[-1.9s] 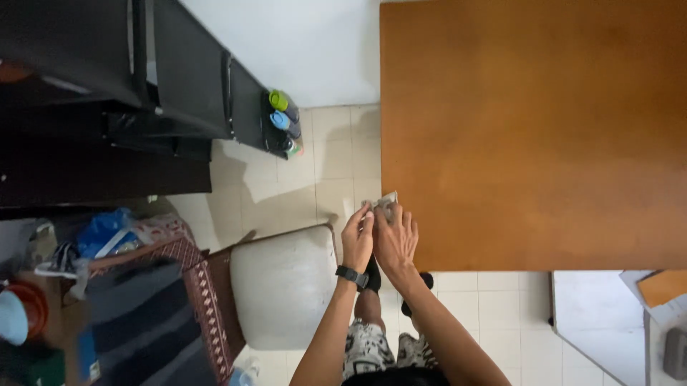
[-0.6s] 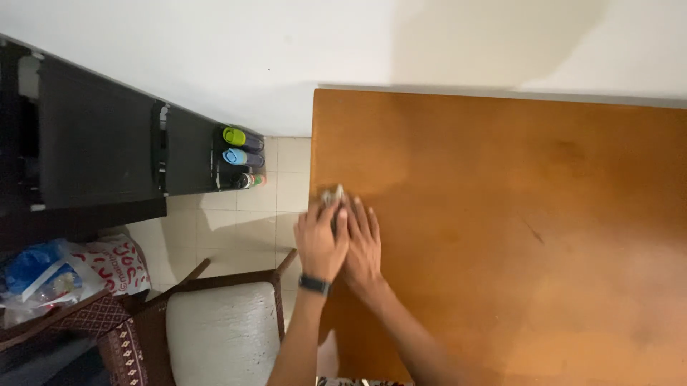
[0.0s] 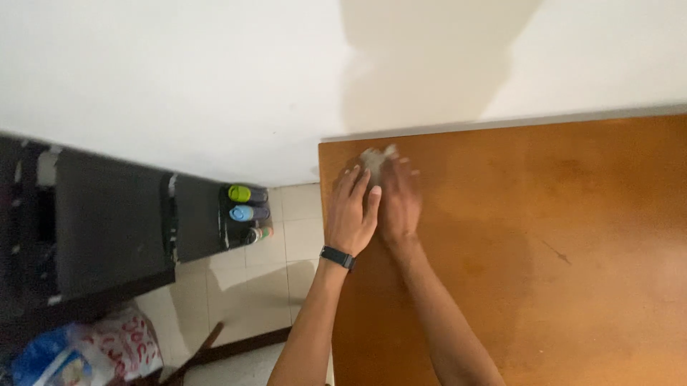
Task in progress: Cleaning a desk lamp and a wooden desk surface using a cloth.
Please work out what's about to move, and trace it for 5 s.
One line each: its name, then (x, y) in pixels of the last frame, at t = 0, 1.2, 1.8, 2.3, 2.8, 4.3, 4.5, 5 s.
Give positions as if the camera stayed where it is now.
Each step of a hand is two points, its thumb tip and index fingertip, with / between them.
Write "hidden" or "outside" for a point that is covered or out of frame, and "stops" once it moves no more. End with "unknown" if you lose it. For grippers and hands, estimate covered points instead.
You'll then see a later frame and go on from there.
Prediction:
small grey cloth: (377, 162) (413, 324) (425, 300) (421, 242) (477, 180) outside outside outside
left hand: (377, 190)/(367, 173) (416, 363)/(416, 338) (427, 343)/(420, 317) (443, 293)/(430, 265) (465, 211)/(454, 186) outside outside outside
right hand: (376, 185)/(383, 157) (414, 346)/(422, 331) (425, 329)/(432, 307) (428, 266)/(434, 241) (477, 186)/(489, 170) outside outside outside

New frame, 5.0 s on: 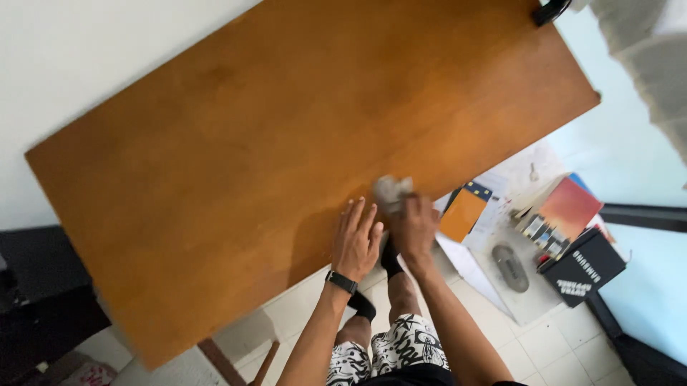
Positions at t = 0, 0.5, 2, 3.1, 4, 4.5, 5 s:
small grey cloth: (393, 192) (427, 132) outside (429, 2) (504, 13) outside (544, 47)
left hand: (379, 223)/(373, 204) (402, 160)/(393, 145) outside (434, 18)/(426, 19) (487, 6)/(478, 14) (511, 3)/outside (540, 63)/(532, 57)
right hand: (398, 213)/(405, 198) (425, 153)/(432, 134) outside (432, 29)/(434, 9) (497, 24)/(519, 7) (505, 7)/outside (532, 67)/(543, 54)

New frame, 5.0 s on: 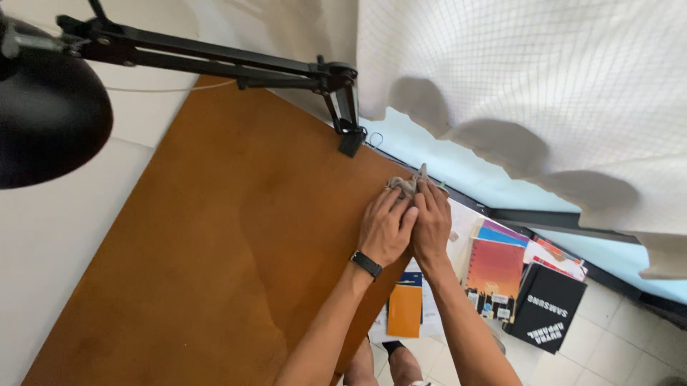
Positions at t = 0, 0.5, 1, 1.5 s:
small grey cloth: (411, 184) (391, 266) (330, 356) outside
left hand: (412, 210)/(406, 195) (390, 285)/(388, 269) (336, 373)/(330, 357) outside
right hand: (411, 204)/(415, 188) (389, 298)/(389, 273) (336, 384)/(329, 362) outside

